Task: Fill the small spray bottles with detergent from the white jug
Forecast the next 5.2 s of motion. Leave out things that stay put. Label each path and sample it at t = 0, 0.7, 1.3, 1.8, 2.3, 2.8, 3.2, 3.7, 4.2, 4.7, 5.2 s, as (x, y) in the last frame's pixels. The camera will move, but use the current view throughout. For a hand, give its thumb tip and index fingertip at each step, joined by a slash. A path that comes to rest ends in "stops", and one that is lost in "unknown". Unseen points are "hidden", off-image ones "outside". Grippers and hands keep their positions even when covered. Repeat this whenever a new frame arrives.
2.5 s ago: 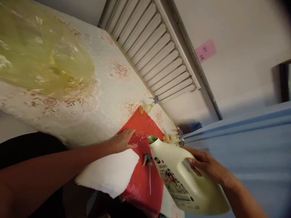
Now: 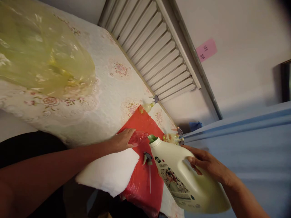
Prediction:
white detergent jug: (185, 177) (185, 177) (185, 177) (185, 177) (185, 177) (185, 176) (185, 176) (181, 180) (177, 183) (181, 166) (171, 140)
left hand: (137, 145)/(137, 131) (137, 145)/(137, 131) (137, 145)/(138, 131) (137, 145)/(137, 131) (137, 145)/(138, 131) (137, 145)/(137, 131) (137, 145)/(137, 131) (136, 145)/(136, 129) (132, 145)/(135, 128) stops
right hand: (186, 157)/(178, 147) (186, 157)/(178, 147) (186, 157)/(178, 147) (186, 156)/(178, 147) (186, 156)/(178, 147) (186, 156)/(179, 147) (186, 156)/(179, 147) (184, 160)/(177, 148) (189, 174)/(182, 159) (200, 166)/(190, 159) (190, 143)/(179, 144)

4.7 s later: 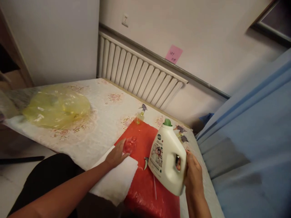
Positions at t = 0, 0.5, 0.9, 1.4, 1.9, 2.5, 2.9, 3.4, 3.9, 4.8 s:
white detergent jug: (167, 157) (158, 137) (148, 130) stops
gray trigger spray head with tube: (146, 162) (146, 162) (146, 162) (146, 162) (150, 166) (161, 136) (149, 127) (137, 136) (136, 138) (135, 135)
right hand: (187, 152)/(182, 150) (178, 134)/(169, 139) (163, 131)/(155, 135) (156, 152)/(157, 155) (150, 168)/(152, 170) (159, 136)/(158, 133) (147, 128)/(147, 126) (135, 139)/(135, 136) (134, 140)/(136, 139) (132, 140)/(135, 137)

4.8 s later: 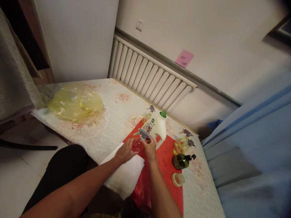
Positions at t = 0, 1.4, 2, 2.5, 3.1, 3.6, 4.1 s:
right hand: (141, 138)/(144, 136) (142, 139)/(143, 137) (141, 139)/(144, 137) (140, 139)/(144, 137) (141, 139)/(144, 137) (139, 141)/(146, 136) (136, 143)/(145, 139)

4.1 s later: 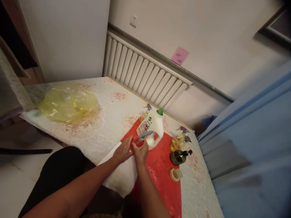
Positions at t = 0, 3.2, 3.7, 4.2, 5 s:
clear pink spray bottle: (136, 144) hidden (168, 134) stops
gray trigger spray head with tube: (145, 135) hidden (176, 128) stops
left hand: (135, 149)/(133, 136) (132, 147)/(131, 139) (132, 147)/(131, 139) (134, 146)/(132, 138) (131, 140)/(132, 136)

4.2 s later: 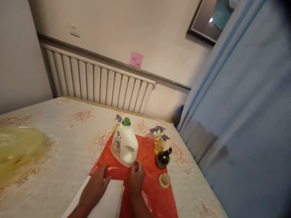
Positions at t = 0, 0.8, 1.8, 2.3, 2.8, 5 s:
left hand: (108, 175)/(106, 165) (102, 171)/(104, 163) (102, 199)/(105, 185) (102, 199)/(105, 186) (101, 200)/(105, 186) (99, 181)/(100, 181)
right hand: (137, 165)/(136, 161) (111, 210)/(105, 207) stops

